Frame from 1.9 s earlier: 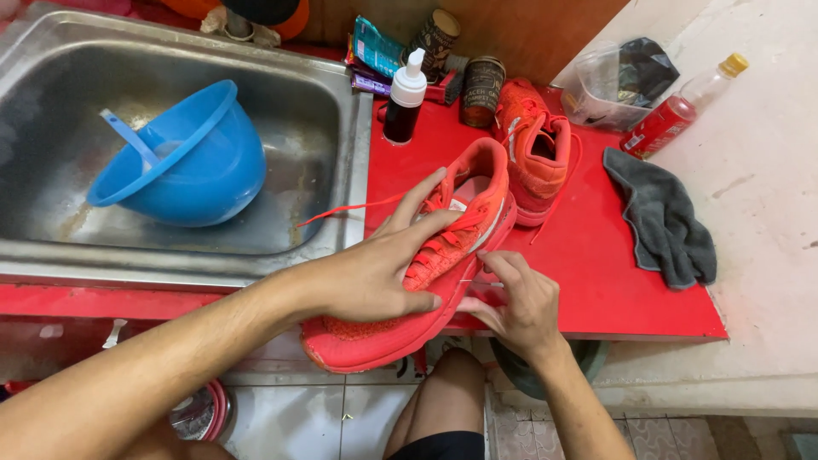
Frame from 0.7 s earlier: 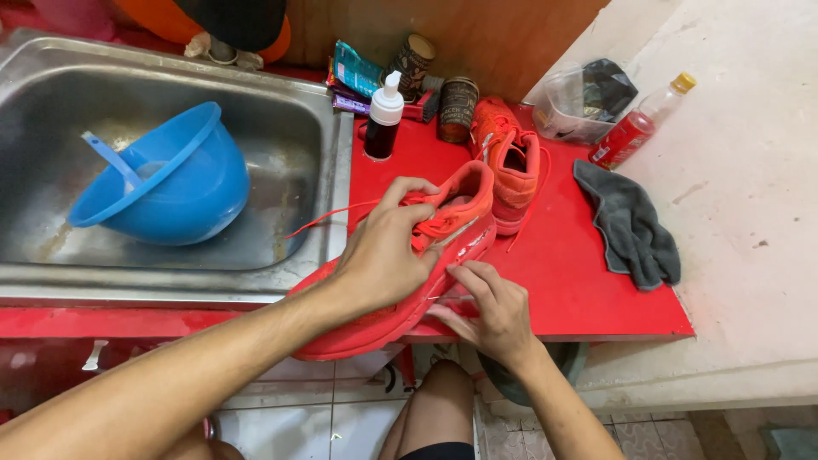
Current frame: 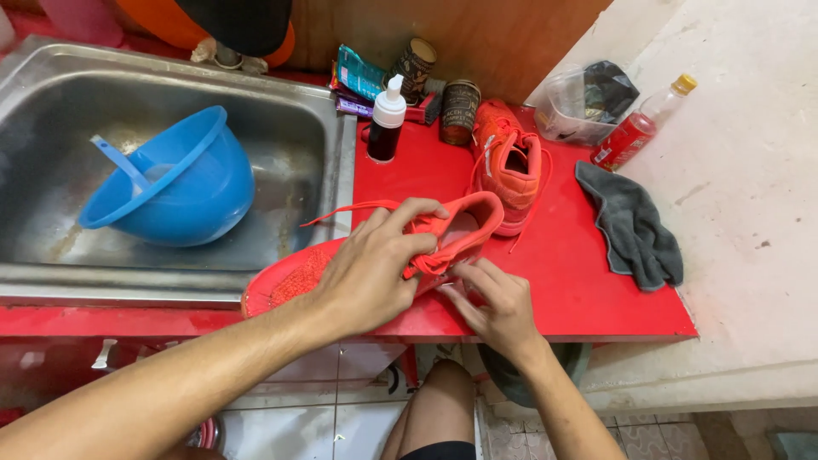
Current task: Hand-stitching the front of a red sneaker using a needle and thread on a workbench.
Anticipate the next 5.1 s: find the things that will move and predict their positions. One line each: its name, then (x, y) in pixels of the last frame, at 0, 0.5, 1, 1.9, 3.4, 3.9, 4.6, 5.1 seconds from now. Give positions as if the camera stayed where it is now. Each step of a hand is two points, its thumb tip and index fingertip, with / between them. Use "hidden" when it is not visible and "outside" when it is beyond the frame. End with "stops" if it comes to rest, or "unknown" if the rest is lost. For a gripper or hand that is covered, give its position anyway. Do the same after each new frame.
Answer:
red sneaker: (390, 268) (385, 273) (389, 277) (318, 269) (313, 264) (310, 267) (313, 258) (312, 258)
metal stitching needle with thread: (458, 289) (459, 290) (471, 279) (407, 231) (385, 236) (400, 220) (383, 241) (387, 231)
left hand: (415, 277)/(417, 268) (414, 281)/(423, 268) (422, 278)/(425, 265) (349, 248)/(333, 239) (338, 255)/(334, 243) (339, 256)/(340, 237) (343, 254)/(339, 239) (338, 254)/(336, 242)
right hand: (441, 285)/(445, 273) (449, 281)/(441, 282) (454, 276)/(449, 277) (377, 244)/(377, 243) (380, 235)/(370, 236) (385, 221)/(381, 224) (373, 240)/(366, 242) (371, 237)/(370, 236)

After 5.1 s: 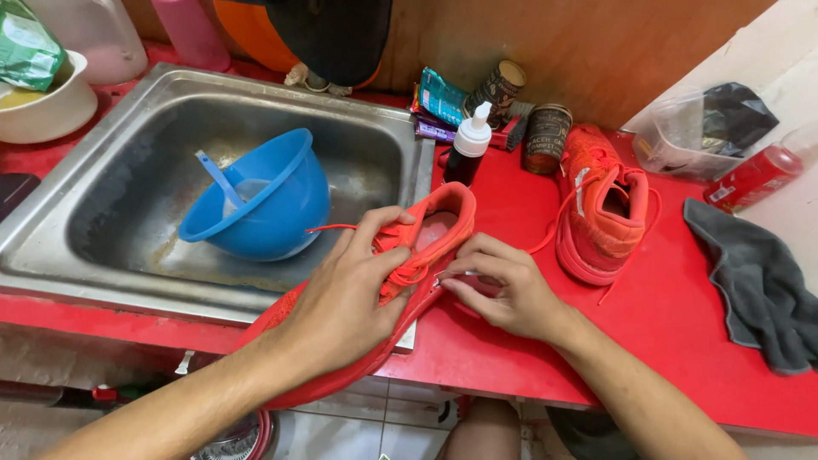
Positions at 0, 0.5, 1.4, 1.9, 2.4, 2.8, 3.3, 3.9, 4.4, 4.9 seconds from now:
metal stitching needle with thread: (461, 273) (463, 274) (443, 292) (442, 296) (437, 300) (439, 299) (444, 298) stops
right hand: (443, 278)/(442, 277) (440, 285)/(440, 280) (438, 293)/(436, 292) (444, 294)/(441, 288) (441, 296)/(435, 292) (446, 291)/(442, 287) (450, 291)/(445, 289) (448, 289)/(445, 289) (446, 294)/(443, 285) (447, 292)/(452, 279)

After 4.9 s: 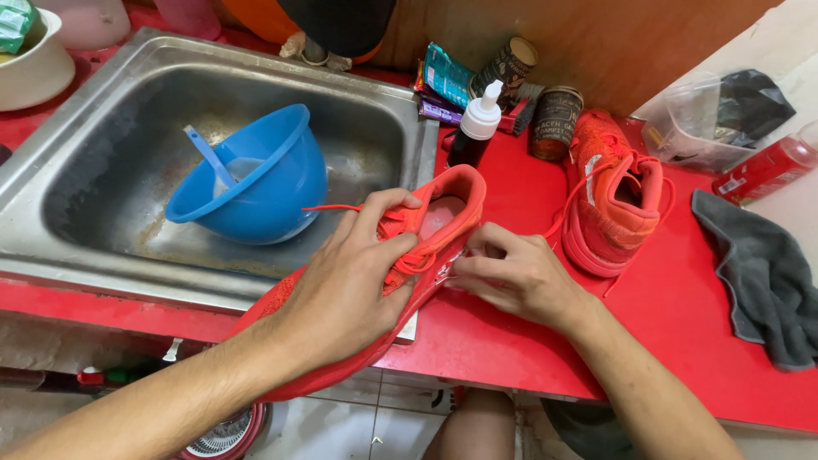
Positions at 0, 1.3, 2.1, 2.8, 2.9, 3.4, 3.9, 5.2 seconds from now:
metal stitching needle with thread: (452, 284) (443, 299) (434, 311) (488, 248) (489, 247) (487, 257) (489, 257) (482, 260)
right hand: (450, 281)/(457, 268) (443, 290)/(435, 284) (433, 307)/(426, 295) (477, 257)/(471, 245) (477, 255)/(472, 244) (456, 278)/(460, 262) (453, 281)/(460, 263) (457, 265)/(453, 264)

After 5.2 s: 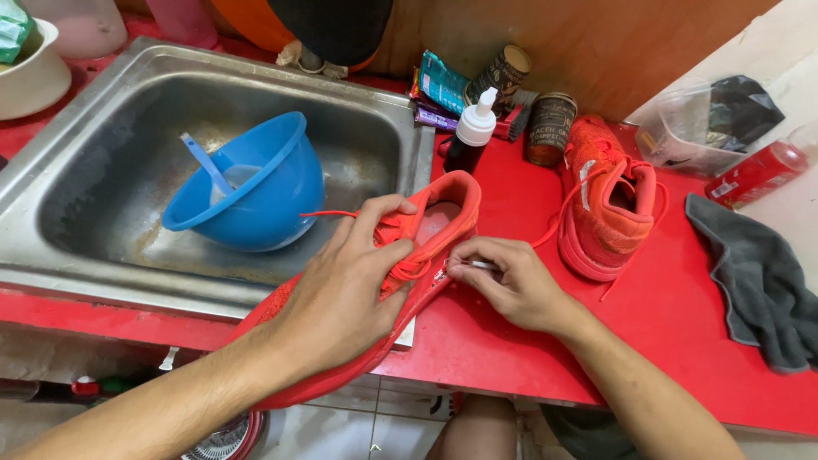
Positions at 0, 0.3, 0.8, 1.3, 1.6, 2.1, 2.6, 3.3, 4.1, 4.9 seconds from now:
right hand: (454, 270)/(450, 268) (455, 264)/(459, 262) (456, 274)/(452, 268) (461, 273)/(456, 264) (460, 269)/(457, 268) (461, 266)/(458, 268) (462, 265)/(460, 266) (452, 287)/(443, 274) (448, 291)/(446, 276) (451, 276)/(451, 277)

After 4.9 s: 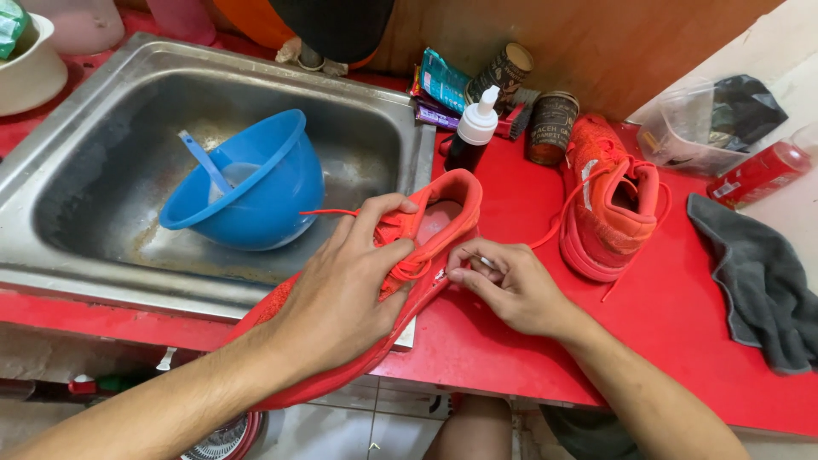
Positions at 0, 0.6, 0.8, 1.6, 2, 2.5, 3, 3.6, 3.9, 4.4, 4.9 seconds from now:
metal stitching needle with thread: (484, 262) (486, 265) (488, 264) (488, 261) (482, 260) (497, 255) (486, 263) (485, 258) (504, 245) (491, 264) (490, 270)
right hand: (452, 275)/(452, 276) (453, 283)/(449, 274) (452, 281)/(448, 271) (455, 273)/(450, 274) (455, 269)/(453, 272) (455, 278)/(464, 268) (452, 281)/(451, 276) (454, 275)/(455, 278) (470, 252)/(459, 256) (450, 287)/(446, 278) (452, 284)/(449, 275)

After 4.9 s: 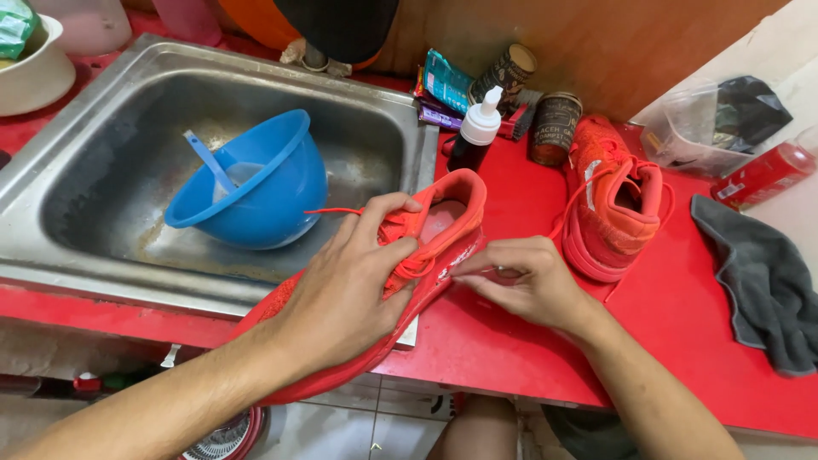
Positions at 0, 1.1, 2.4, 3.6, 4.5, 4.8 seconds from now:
metal stitching needle with thread: (493, 270) (479, 267) (460, 283) (466, 275) (462, 287) (461, 292)
right hand: (456, 283)/(452, 274) (449, 289)/(455, 285) (448, 290)/(461, 285) (458, 281)/(472, 275) (455, 284)/(450, 278) (462, 279)/(453, 280)

